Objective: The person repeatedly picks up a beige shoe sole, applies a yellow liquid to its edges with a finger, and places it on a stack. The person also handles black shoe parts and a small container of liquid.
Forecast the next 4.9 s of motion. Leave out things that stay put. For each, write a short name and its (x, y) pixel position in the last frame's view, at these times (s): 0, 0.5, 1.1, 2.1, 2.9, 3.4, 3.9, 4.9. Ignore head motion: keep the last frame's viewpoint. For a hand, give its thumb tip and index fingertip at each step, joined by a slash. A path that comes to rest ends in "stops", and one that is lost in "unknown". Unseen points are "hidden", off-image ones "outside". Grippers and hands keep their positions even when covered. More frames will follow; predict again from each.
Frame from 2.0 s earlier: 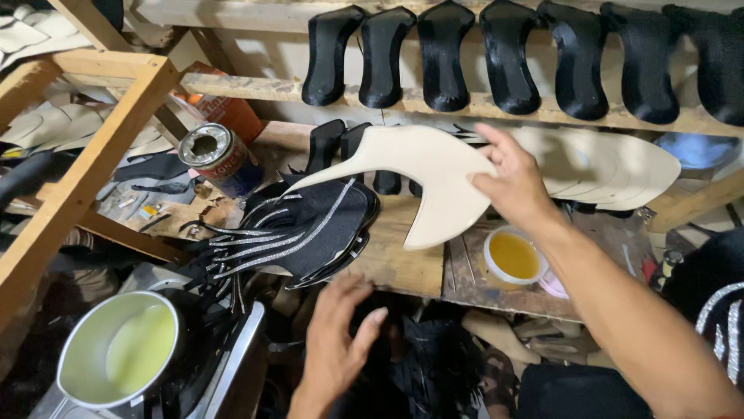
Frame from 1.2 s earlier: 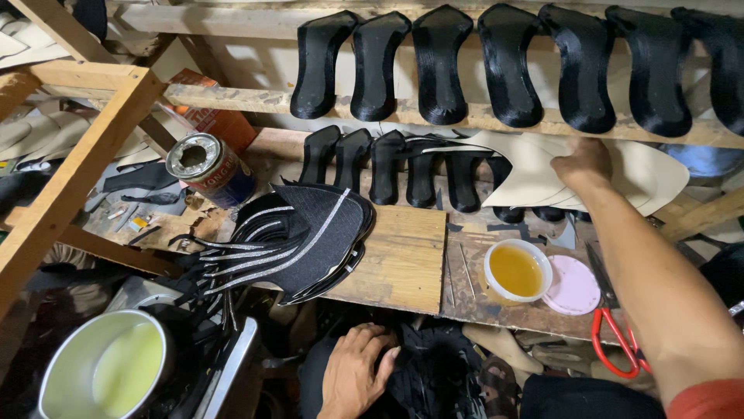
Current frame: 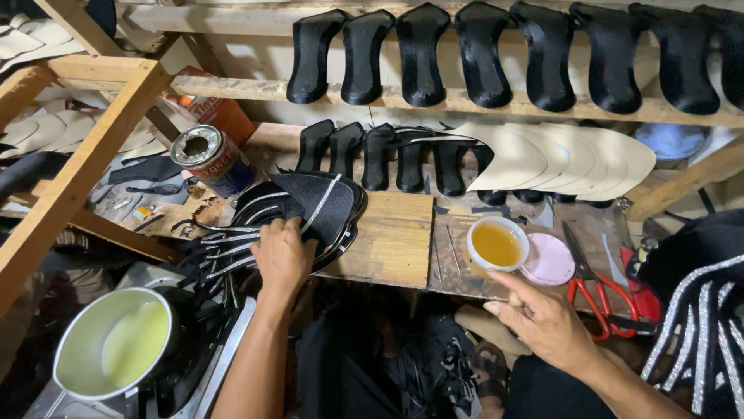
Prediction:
beige shoe piece with black back and strap: (320, 205) (317, 206) (410, 334) (417, 333) (441, 339) (440, 336) (439, 341) (438, 346)
left hand: (314, 245)/(299, 220) (315, 242)/(292, 224) (389, 286)/(383, 296) (400, 306)/(412, 301) (434, 296)/(449, 293) (423, 292)/(436, 282) (445, 332)/(452, 319) (431, 327)/(443, 311)
right hand: (494, 313)/(491, 273) (487, 337)/(479, 299) (471, 285)/(459, 243) (486, 277)/(497, 247) (481, 298)/(454, 280) (478, 316)/(456, 312) (479, 312)/(467, 285) (485, 335)/(473, 338)

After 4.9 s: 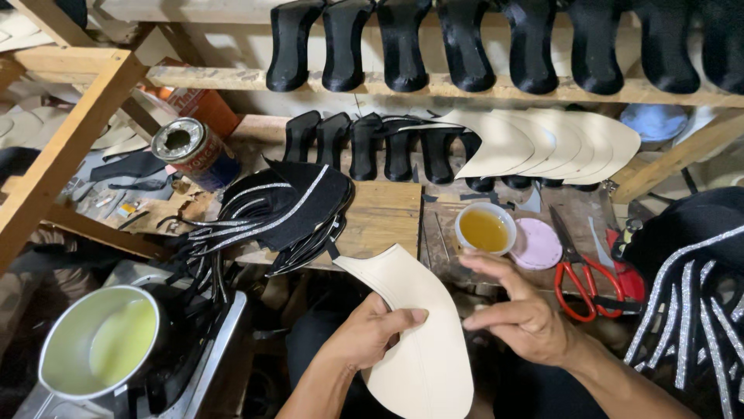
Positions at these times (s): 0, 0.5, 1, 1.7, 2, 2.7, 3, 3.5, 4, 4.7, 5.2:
beige shoe piece with black back and strap: (428, 335) (427, 317) (422, 318) (426, 321) (429, 328) (419, 309) (413, 299) (398, 284) (401, 276) (398, 268) (388, 262)
left hand: (421, 316)/(433, 300) (432, 316)/(436, 304) (416, 325)/(425, 309) (420, 327)/(432, 312) (428, 342)/(439, 325) (415, 316)/(429, 301) (414, 309)/(424, 295) (424, 310)/(425, 303) (427, 299)/(437, 292) (432, 302)/(443, 313) (423, 288)/(442, 300)
right hand: (475, 323)/(462, 326) (472, 329)/(458, 287) (476, 264)/(483, 233) (492, 333)/(473, 329) (484, 334)/(465, 311) (474, 321)/(457, 311) (474, 316)/(453, 312) (489, 266)/(496, 243) (478, 293)/(463, 269) (466, 311)/(454, 285) (470, 325)/(445, 313)

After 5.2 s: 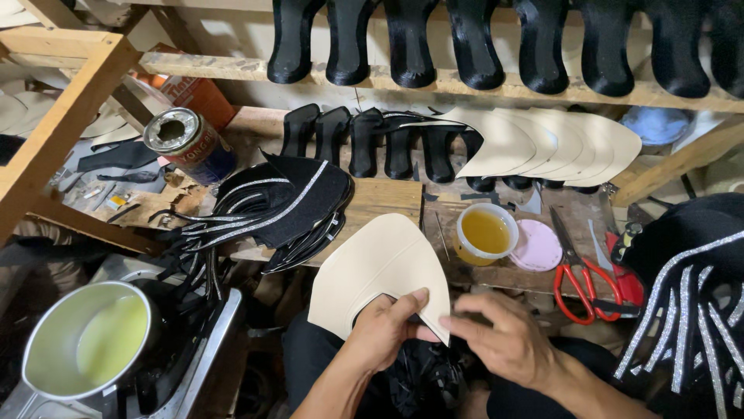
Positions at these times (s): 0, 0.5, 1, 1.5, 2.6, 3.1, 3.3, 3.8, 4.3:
beige shoe piece with black back and strap: (387, 264) (380, 265) (414, 302) (422, 179) (486, 141) stops
beige shoe piece with black back and strap: (305, 198) (305, 198) (305, 198) (305, 198) (305, 198) (305, 198) (305, 187) (309, 180) (452, 329)
left hand: (422, 291)/(440, 303) (418, 291)/(436, 297) (445, 340)/(449, 345) (338, 262)/(319, 227) (365, 313)/(359, 299) (301, 231)/(286, 208) (296, 226)/(282, 202) (298, 228)/(296, 217) (391, 303)/(384, 292)
right hand: (468, 329)/(445, 318) (485, 318)/(461, 307) (463, 305)/(461, 239) (456, 196)/(460, 142) (500, 140)/(517, 112) (540, 238)/(543, 212) (533, 262)/(541, 228) (523, 284)/(522, 249) (461, 301)/(464, 245)

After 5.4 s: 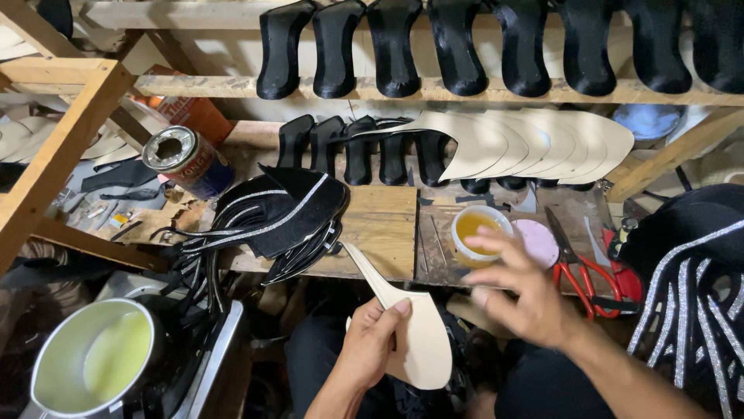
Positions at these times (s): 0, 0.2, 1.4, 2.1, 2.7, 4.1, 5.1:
beige shoe piece with black back and strap: (418, 338) (428, 348) (421, 353) (423, 346) (421, 342) (427, 358) (422, 331)
left hand: (404, 304)/(417, 303) (412, 306)/(426, 306) (432, 337)/(437, 331) (418, 316)/(428, 314) (410, 309)/(422, 309) (424, 361)/(432, 341) (407, 326)/(419, 318)
right hand: (484, 299)/(471, 286) (466, 329)/(440, 310) (457, 320)/(442, 289) (482, 331)/(463, 315) (468, 355)/(448, 315) (469, 332)/(455, 294) (477, 327)/(444, 321)

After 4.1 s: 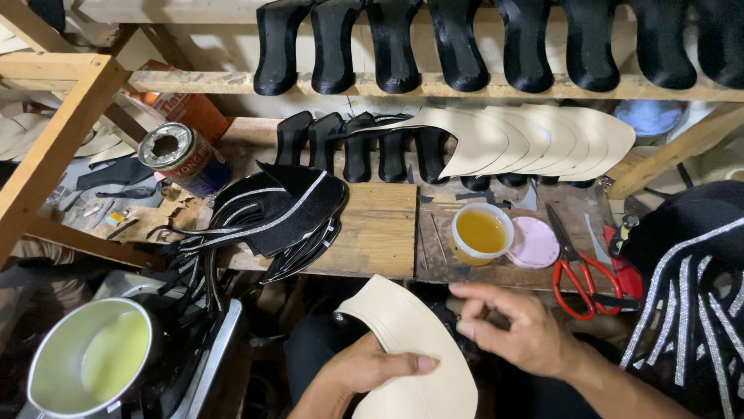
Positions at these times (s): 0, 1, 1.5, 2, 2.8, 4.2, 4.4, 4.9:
beige shoe piece with black back and strap: (428, 358) (422, 331) (401, 313) (399, 302) (399, 295) (388, 277) (392, 274) (383, 270)
left hand: (424, 359)/(432, 340) (407, 325)/(419, 316) (381, 305)/(398, 287) (392, 299)/(407, 292) (389, 297)/(409, 285) (409, 296)/(421, 291) (425, 305)/(438, 305) (420, 299)/(438, 306)
right hand: (469, 331)/(455, 293) (477, 326)/(444, 319) (485, 310)/(462, 300) (481, 263)/(496, 261) (460, 332)/(456, 284) (470, 330)/(449, 321) (460, 334)/(453, 293) (469, 333)/(446, 323)

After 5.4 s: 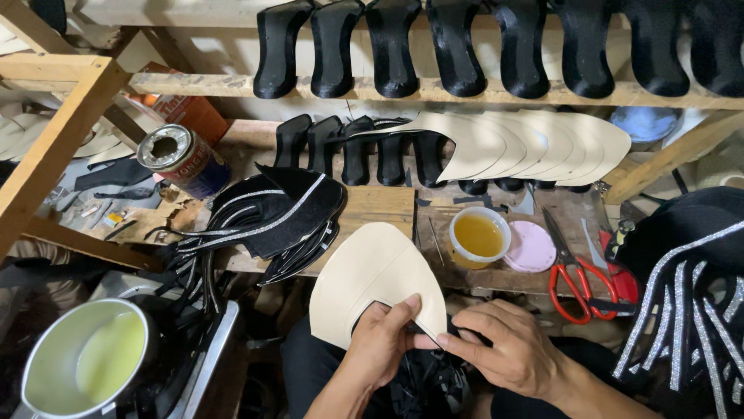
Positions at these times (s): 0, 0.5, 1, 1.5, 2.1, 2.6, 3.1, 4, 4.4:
beige shoe piece with black back and strap: (381, 271) (407, 295) (418, 252) (430, 139) (456, 147) stops
beige shoe piece with black back and strap: (298, 208) (298, 208) (298, 208) (298, 208) (298, 208) (298, 208) (298, 202) (440, 349) (424, 344)
left hand: (413, 296)/(433, 304) (433, 336)/(448, 340) (375, 324)/(361, 283) (370, 333)/(368, 312) (376, 332)/(374, 317) (308, 255)/(301, 237) (294, 238)/(275, 210) (379, 308)/(406, 304) (392, 303)/(407, 304)
right hand: (459, 341)/(440, 336) (479, 291)/(474, 246) (459, 261)/(448, 208) (450, 140)/(462, 109) (482, 151)/(492, 123) (536, 246)/(536, 220) (532, 292)/(535, 261) (450, 327)/(450, 265) (466, 264)/(476, 229)

